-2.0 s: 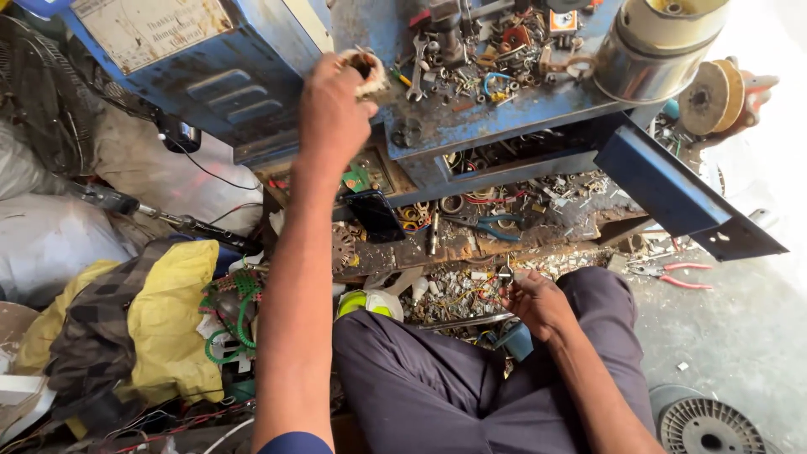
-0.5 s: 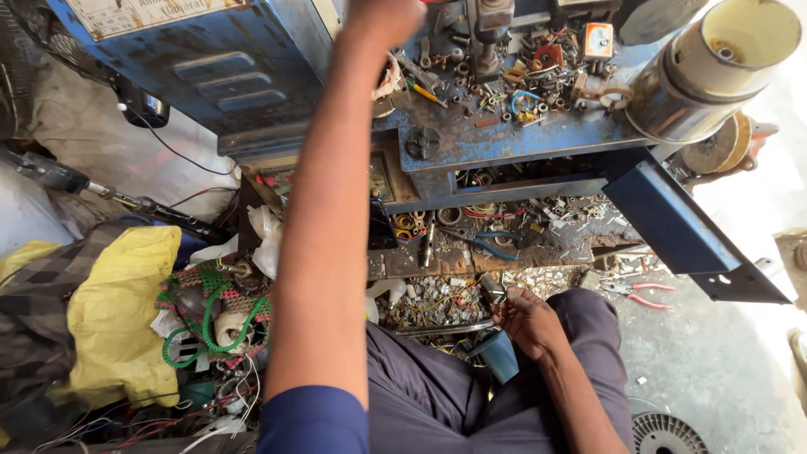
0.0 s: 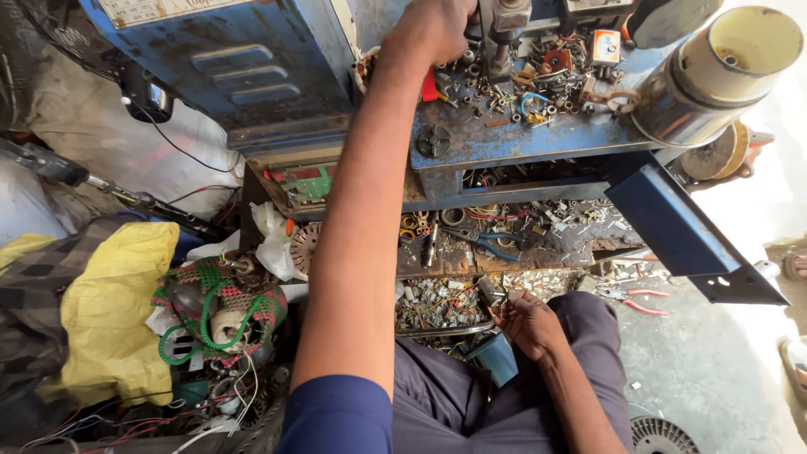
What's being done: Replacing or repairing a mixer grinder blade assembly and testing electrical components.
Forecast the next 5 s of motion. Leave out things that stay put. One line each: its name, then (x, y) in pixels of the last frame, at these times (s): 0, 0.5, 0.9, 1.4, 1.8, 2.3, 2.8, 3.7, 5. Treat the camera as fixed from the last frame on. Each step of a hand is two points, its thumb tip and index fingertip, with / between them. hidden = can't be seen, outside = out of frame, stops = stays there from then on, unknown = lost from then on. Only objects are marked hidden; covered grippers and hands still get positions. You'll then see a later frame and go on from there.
left hand: (452, 29)/(462, 18) (454, 33)/(462, 27) (441, 26)/(437, 22) (483, 36)/(481, 20) (459, 45)/(466, 39) (465, 50)/(475, 32) (457, 49)/(464, 40) (436, 3)/outside (458, 60)/(460, 57)

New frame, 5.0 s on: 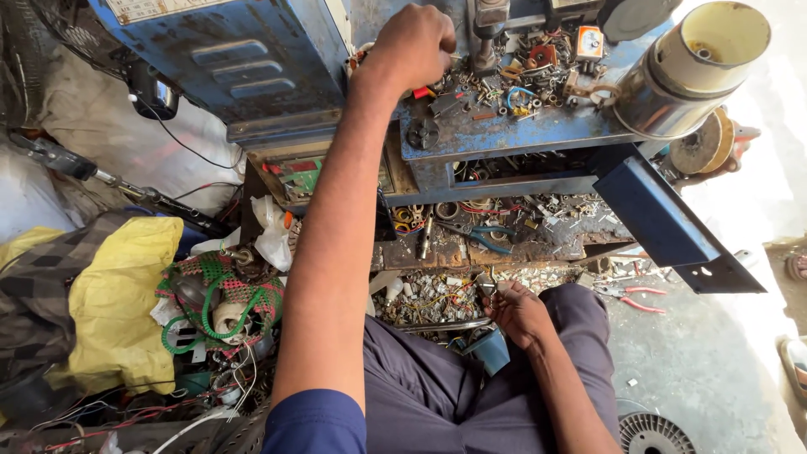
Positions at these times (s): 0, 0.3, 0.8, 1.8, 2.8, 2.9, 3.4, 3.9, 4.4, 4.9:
steel mixer blade assembly: (488, 289) (488, 287) (488, 289) (490, 284) (489, 287) (488, 286) (487, 285) (487, 269) (487, 281) (487, 283)
small orange and white box: (590, 43) (590, 43) (590, 43) (590, 43) (590, 43) (590, 43) (593, 67) (612, 55) stops
left hand: (445, 56)/(447, 52) (442, 57)/(452, 61) (447, 86)/(449, 92) (554, 36)/(552, 33) (553, 45)/(545, 53) (566, 45)/(559, 57) (554, 47)/(568, 60) (553, 43)/(558, 38) (545, 53)/(546, 49) (557, 41)/(550, 44)

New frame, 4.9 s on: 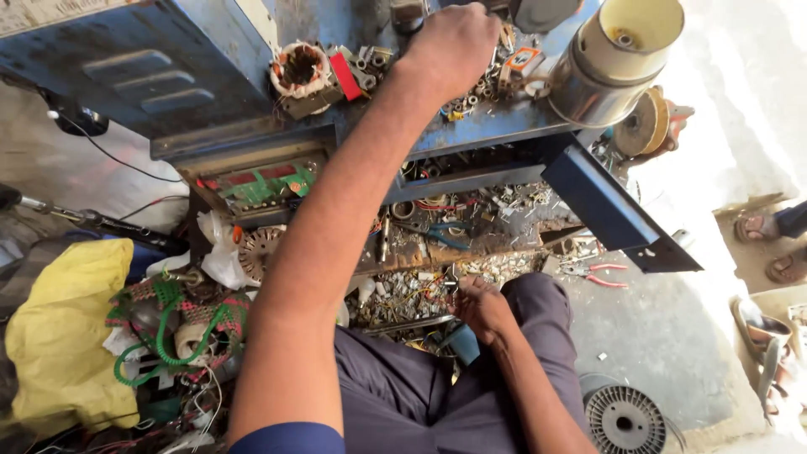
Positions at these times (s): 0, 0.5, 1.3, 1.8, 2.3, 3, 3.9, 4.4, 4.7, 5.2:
left hand: (483, 34)/(479, 37) (484, 29)/(480, 33) outside/(476, 1) unknown

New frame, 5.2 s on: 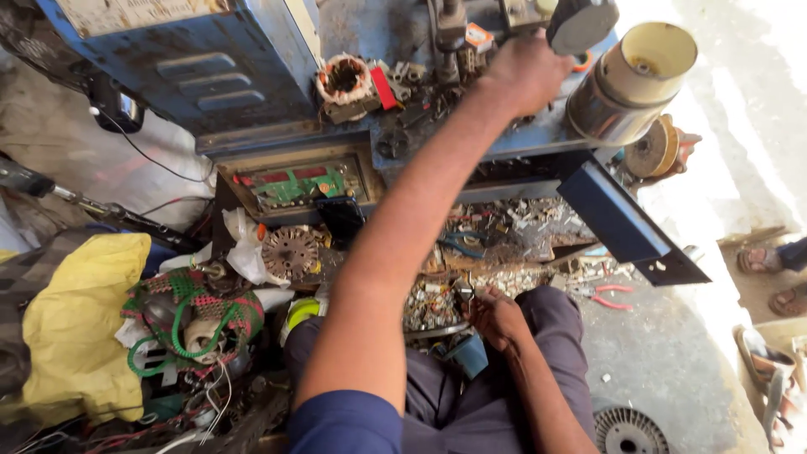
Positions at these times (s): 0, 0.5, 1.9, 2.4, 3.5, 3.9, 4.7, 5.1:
steel mixer blade assembly: (465, 291) (466, 296) (468, 292) (467, 294) (477, 298) (401, 375) (379, 425) (397, 422)
orange-handled scissors: (581, 61) hidden (534, 61) (538, 48) stops
left hand: (554, 66)/(558, 65) (535, 77)/(535, 78) (495, 69)/(486, 76) (506, 69)/(493, 75) (419, 310)/(416, 304) (371, 396)/(360, 384) outside outside
right hand: (479, 291)/(479, 295) (478, 292)/(475, 294) (479, 292)/(477, 293) (479, 294)/(478, 297) (488, 298)/(474, 284) (422, 367)/(419, 359) (400, 384)/(397, 388) (415, 384)/(407, 381)

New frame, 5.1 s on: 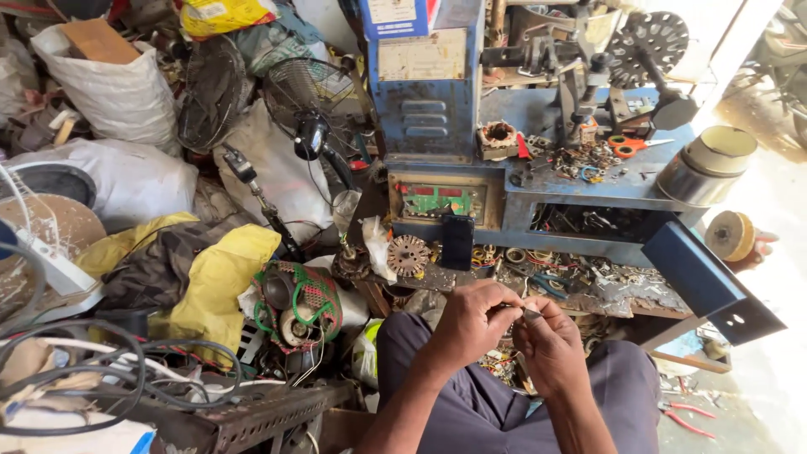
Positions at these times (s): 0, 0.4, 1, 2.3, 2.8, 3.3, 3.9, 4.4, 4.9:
steel mixer blade assembly: (526, 310) (539, 296) (541, 268) (548, 196) (552, 200) (577, 235) (565, 251) (565, 260) (590, 268)
left hand: (519, 313)/(517, 305) (534, 301)/(530, 296) (546, 270)/(551, 267) (541, 202)/(547, 195) (544, 204)/(550, 197) (570, 240)/(577, 234) (560, 258)/(564, 263) (554, 263)/(562, 259) (577, 271)/(585, 265)
right hand: (529, 310)/(522, 308) (545, 300)/(540, 302) (555, 269)/(559, 266) (608, 173)/(604, 167) (603, 162)/(607, 164) (577, 233)/(575, 221) (579, 262)/(569, 245) (572, 267)/(571, 247) (597, 280)/(596, 258)

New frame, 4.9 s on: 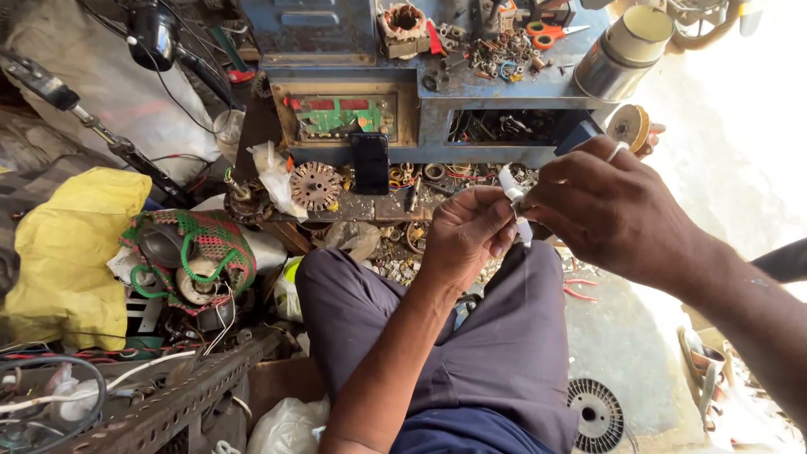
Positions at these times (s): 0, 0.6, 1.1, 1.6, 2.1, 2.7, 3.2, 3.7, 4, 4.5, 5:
steel mixer blade assembly: (516, 204) (523, 210) (519, 214) (496, 200) (477, 184) (477, 178) (476, 177) (473, 179) (470, 182) (468, 182) (472, 188)
left hand: (500, 206)/(509, 196) (517, 200)/(528, 198) (512, 204)/(524, 201) (486, 201)/(495, 196) (470, 188)/(478, 183) (470, 180)/(478, 177) (470, 178)/(477, 176) (463, 179)/(471, 175) (458, 180)/(467, 178) (455, 181)/(463, 178) (460, 185)/(468, 183)
right hand: (527, 222)/(526, 197) (541, 217)/(538, 197) (534, 219)/(532, 204) (494, 201)/(503, 190) (476, 182)/(477, 173) (480, 178)/(483, 168) (476, 176)/(479, 163) (536, 104)/(533, 110) (545, 75)/(541, 67) (542, 71)/(534, 74) (486, 181)/(483, 175)

